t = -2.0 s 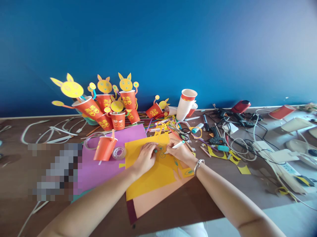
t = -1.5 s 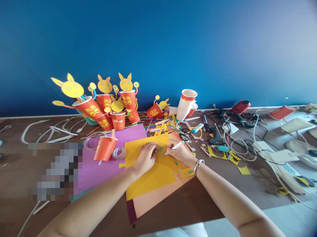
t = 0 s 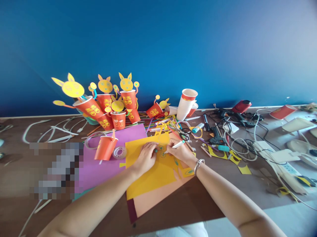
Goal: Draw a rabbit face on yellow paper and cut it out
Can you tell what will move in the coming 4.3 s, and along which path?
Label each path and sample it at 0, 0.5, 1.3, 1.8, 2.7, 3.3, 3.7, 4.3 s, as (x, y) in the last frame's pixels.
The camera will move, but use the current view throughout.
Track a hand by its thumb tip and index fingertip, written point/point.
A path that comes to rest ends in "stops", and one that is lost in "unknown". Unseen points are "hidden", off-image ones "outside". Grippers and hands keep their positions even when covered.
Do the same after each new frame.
white marker with teal end: (175, 146) (175, 147) (175, 147) (175, 147) (175, 147) (175, 147) (175, 147) (182, 138)
right hand: (168, 148)/(170, 149) (167, 148)/(170, 149) (167, 149)/(170, 150) (166, 149)/(169, 150) (166, 149)/(169, 150) (167, 149)/(170, 151) (167, 149)/(170, 151) (175, 135)/(179, 141)

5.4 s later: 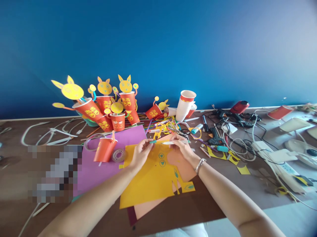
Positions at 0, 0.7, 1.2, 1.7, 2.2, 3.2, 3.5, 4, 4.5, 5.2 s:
white marker with teal end: (173, 143) (175, 146) (177, 141) (179, 139) (180, 141) (174, 144) stops
teal marker cap: (153, 142) (156, 145) (158, 147) (158, 150) (158, 153) (155, 147) stops
left hand: (154, 143)/(153, 141) (155, 146)/(156, 145) (156, 146)/(156, 149) (156, 147)/(159, 151) (156, 146)/(158, 153) (152, 142)/(154, 150) stops
right hand: (172, 140)/(172, 143) (169, 142)/(173, 147) (172, 135)/(171, 141) (174, 134)/(174, 138) (171, 137)/(172, 140) (166, 142)/(169, 144) (166, 142)/(169, 145) (165, 142)/(169, 144) (166, 142)/(169, 144) (169, 142)/(171, 145)

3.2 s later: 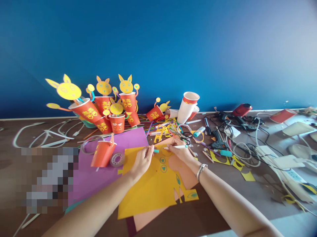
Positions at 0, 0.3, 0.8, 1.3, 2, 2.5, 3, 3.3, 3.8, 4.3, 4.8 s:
white marker with teal end: (176, 147) (176, 147) (176, 147) (176, 148) (178, 148) (178, 149) (178, 148) (177, 148) (177, 147) (182, 144) (181, 145)
right hand: (168, 145)/(171, 148) (167, 146)/(171, 148) (167, 146)/(170, 148) (168, 145)/(171, 148) (170, 146)/(173, 149) (171, 147)/(174, 149) (170, 147)/(173, 150) (169, 147)/(171, 150) (168, 144)/(170, 147) (173, 142)/(177, 146) (172, 143)/(176, 147)

